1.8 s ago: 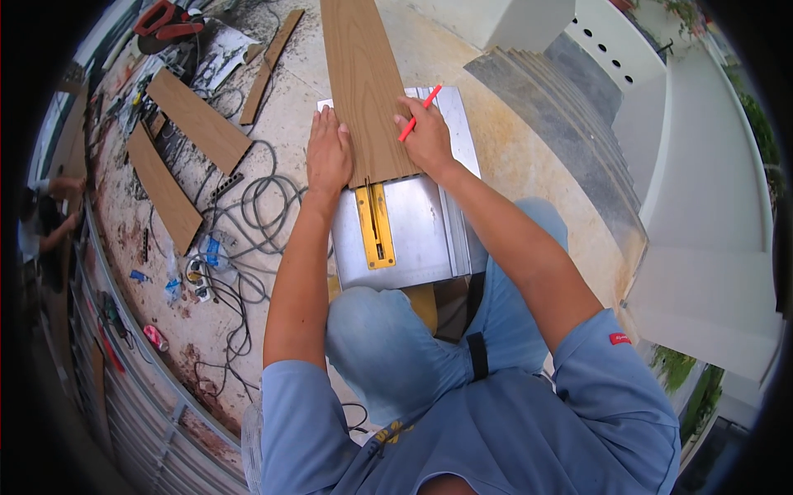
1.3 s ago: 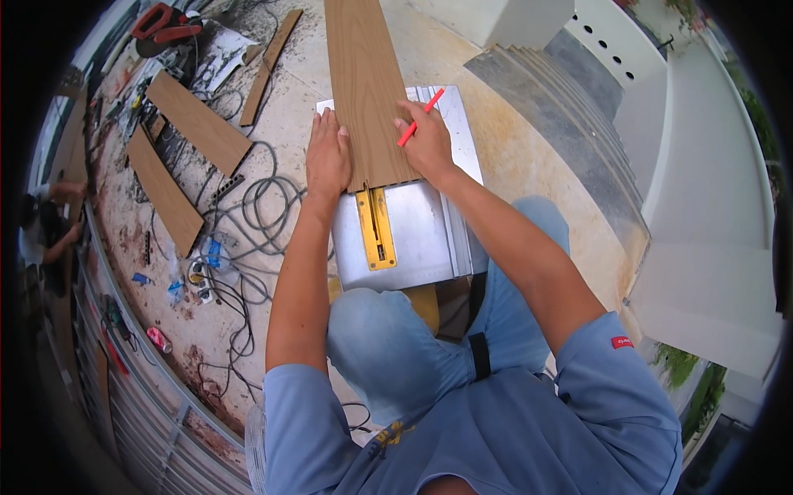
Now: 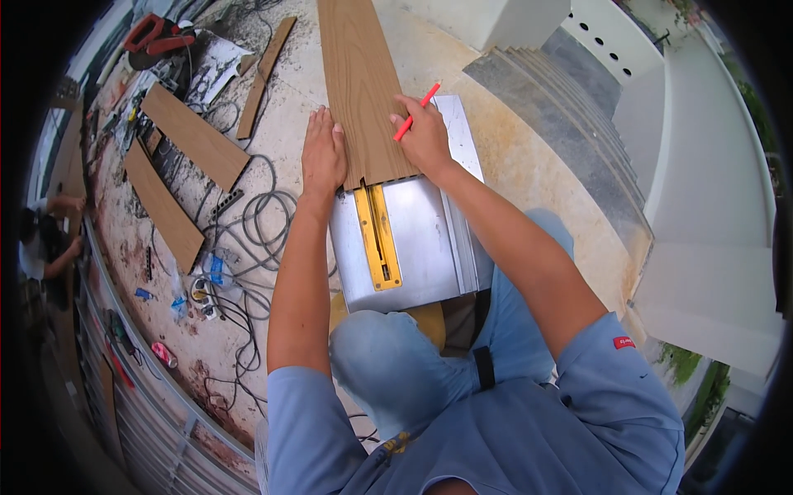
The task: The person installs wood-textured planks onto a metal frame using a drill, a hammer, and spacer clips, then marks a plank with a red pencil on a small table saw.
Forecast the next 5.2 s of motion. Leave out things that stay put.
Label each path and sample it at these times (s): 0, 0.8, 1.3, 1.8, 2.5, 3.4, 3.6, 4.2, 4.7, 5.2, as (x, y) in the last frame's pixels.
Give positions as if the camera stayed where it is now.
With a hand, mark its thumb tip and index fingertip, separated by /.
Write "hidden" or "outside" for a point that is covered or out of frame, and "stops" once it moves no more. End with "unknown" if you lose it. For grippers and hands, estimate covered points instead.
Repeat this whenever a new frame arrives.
red pencil: (418, 111) (420, 128) (423, 129) (419, 116) (421, 132) (415, 114) (416, 117) (419, 130) (420, 131) (415, 116)
right hand: (394, 118)/(399, 100) (398, 134)/(403, 115) (400, 134)/(405, 115) (395, 122)/(402, 104) (400, 137)/(405, 119) (394, 117)/(399, 98) (393, 124)/(398, 105) (398, 137)/(402, 118) (397, 137)/(401, 117) (394, 122)/(400, 104)

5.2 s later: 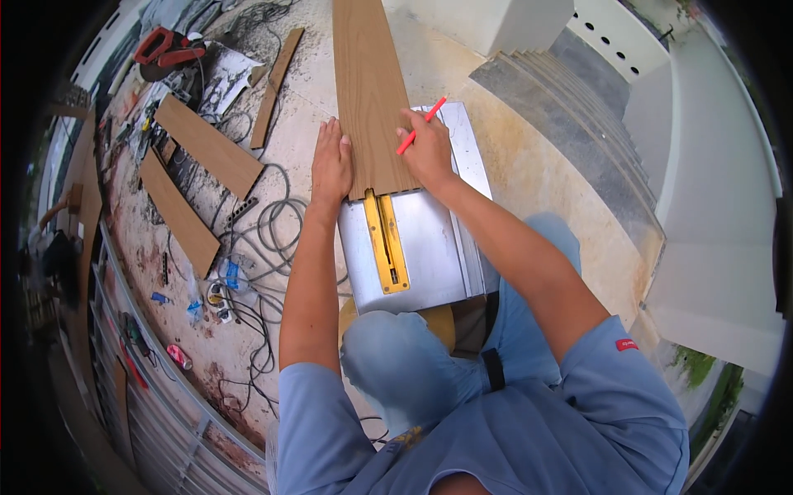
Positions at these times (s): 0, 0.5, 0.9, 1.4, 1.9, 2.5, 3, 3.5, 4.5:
long wood-textured plank: (372, 92) (373, 93) (373, 102) (374, 108) (370, 96) (370, 100) (372, 100) (372, 103) (365, 93)
red pencil: (421, 125) (421, 127) (422, 136) (425, 142) (418, 121) (419, 127) (421, 137) (422, 141) (419, 122)
right hand: (402, 132)/(406, 114) (400, 134)/(405, 117) (403, 143)/(407, 124) (405, 147)/(409, 128) (396, 129)/(401, 112) (396, 134)/(400, 117) (400, 142)/(404, 124) (401, 147)/(404, 127) (396, 132)/(401, 112)

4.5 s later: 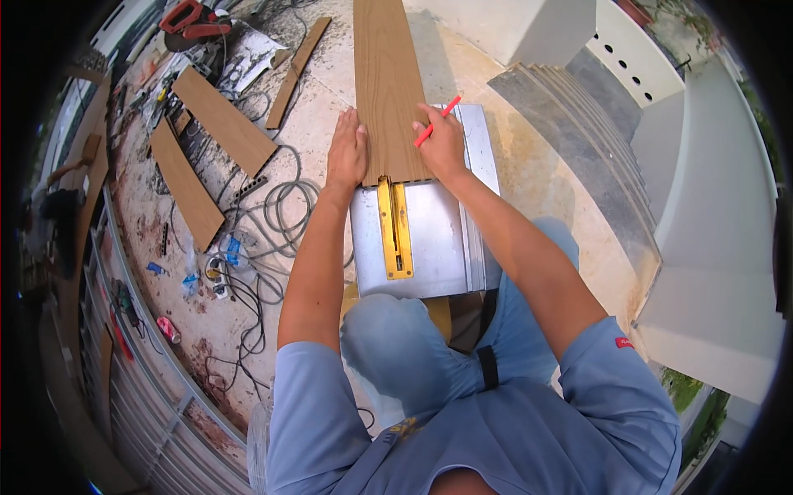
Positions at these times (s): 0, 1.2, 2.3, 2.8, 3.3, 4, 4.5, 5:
long wood-textured plank: (389, 85) (395, 102) (397, 109) (391, 95) (391, 95) (391, 97) stops
red pencil: (437, 120) (442, 136) (441, 140) (436, 122) (437, 122) (438, 133) stops
right hand: (415, 126)/(421, 108) (420, 140)/(427, 123) (420, 144)/(427, 127) (414, 127)/(421, 110) (415, 127)/(421, 110) (417, 136)/(422, 118) (418, 140)/(423, 122) (418, 143)/(424, 125)

